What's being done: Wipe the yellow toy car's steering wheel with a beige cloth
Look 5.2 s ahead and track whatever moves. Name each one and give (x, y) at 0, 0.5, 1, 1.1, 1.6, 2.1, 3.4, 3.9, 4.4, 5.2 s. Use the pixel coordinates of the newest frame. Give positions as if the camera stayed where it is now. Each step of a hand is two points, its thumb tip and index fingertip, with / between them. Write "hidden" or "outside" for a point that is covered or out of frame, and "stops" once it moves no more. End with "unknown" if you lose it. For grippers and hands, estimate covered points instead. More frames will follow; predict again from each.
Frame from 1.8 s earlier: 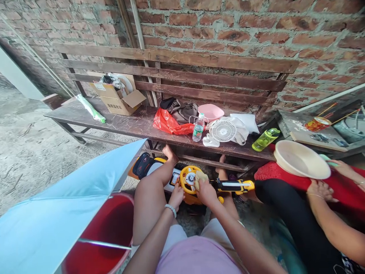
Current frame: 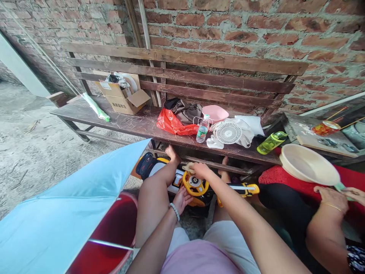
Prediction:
beige cloth: (189, 168) (206, 183) (190, 196) (207, 182) (187, 167) (192, 191) (202, 172) (185, 194) (181, 180) (187, 175)
right hand: (195, 173)/(188, 168) (201, 190)/(205, 179) (189, 200)/(187, 188) (203, 186)/(202, 177) (188, 171)/(188, 170) (190, 201)/(189, 201) (204, 179)/(202, 172) (186, 203)/(184, 190) (182, 188)/(180, 184) (191, 181)/(185, 174)

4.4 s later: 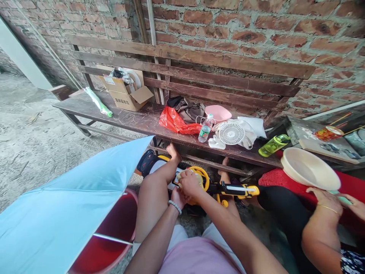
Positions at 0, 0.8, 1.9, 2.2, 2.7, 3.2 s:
beige cloth: (181, 178) (188, 174) (193, 189) (191, 171) (198, 193) (186, 181)
right hand: (182, 186)/(181, 183) (192, 180)/(186, 173) (194, 196)/(192, 185) (192, 178)/(190, 172) (199, 203)/(192, 193) (188, 194)/(183, 187)

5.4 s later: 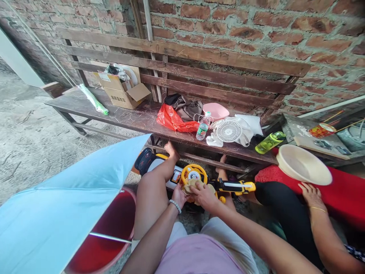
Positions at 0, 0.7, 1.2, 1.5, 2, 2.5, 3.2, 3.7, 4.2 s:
beige cloth: (193, 187) (192, 168) (207, 184) (198, 192) (205, 182) (191, 168) (184, 178) (198, 187) (205, 170)
right hand: (196, 199)/(189, 199) (195, 173)/(190, 164) (200, 186)/(204, 174) (191, 193)/(196, 180) (205, 179)/(204, 177) (191, 169)/(190, 165) (181, 190)/(181, 189) (201, 197)/(194, 196) (208, 174)/(204, 174)

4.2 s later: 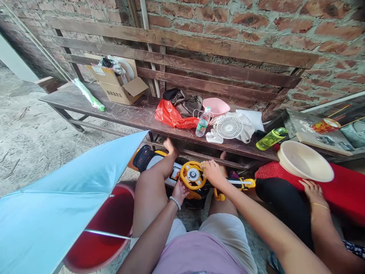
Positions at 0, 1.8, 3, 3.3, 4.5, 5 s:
beige cloth: (204, 167) (195, 165) (194, 164) (201, 178) (187, 174) (181, 177)
right hand: (207, 172)/(204, 171) (199, 169)/(195, 168) (201, 173)/(195, 167) (203, 186)/(202, 181) (186, 180)/(186, 179) (180, 175)/(182, 174)

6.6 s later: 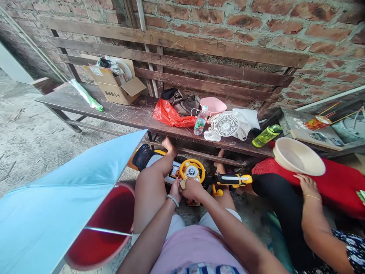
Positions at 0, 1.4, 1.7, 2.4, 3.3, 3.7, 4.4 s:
beige cloth: (184, 185) (197, 181) (189, 181) (183, 177) (185, 165) (196, 166) (185, 193)
left hand: (179, 173)/(186, 175) (185, 179)/(186, 177) (180, 177)/(186, 177) stops
right hand: (183, 191)/(186, 185) (194, 189)/(198, 177) (189, 185)/(187, 173) (184, 189)/(179, 185) (189, 169)/(183, 162) (197, 174)/(197, 165) (188, 201)/(183, 186)

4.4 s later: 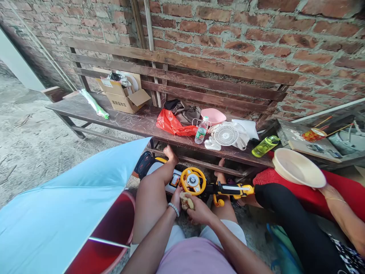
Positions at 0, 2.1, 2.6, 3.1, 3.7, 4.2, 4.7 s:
beige cloth: (186, 202) (192, 194) (195, 180) (213, 178) (233, 182) (218, 177) (207, 175)
left hand: (180, 183)/(187, 184) (184, 150)/(187, 149) (185, 197)/(184, 183) (182, 203)/(185, 187) (182, 202)/(185, 187) (188, 198)/(189, 188) (184, 204)/(187, 188)
right hand: (189, 211)/(184, 195) (193, 209)/(189, 195) (198, 190)/(194, 181) (216, 192)/(211, 179) (239, 189)/(232, 180) (219, 181)/(213, 175) (211, 177)/(209, 175)

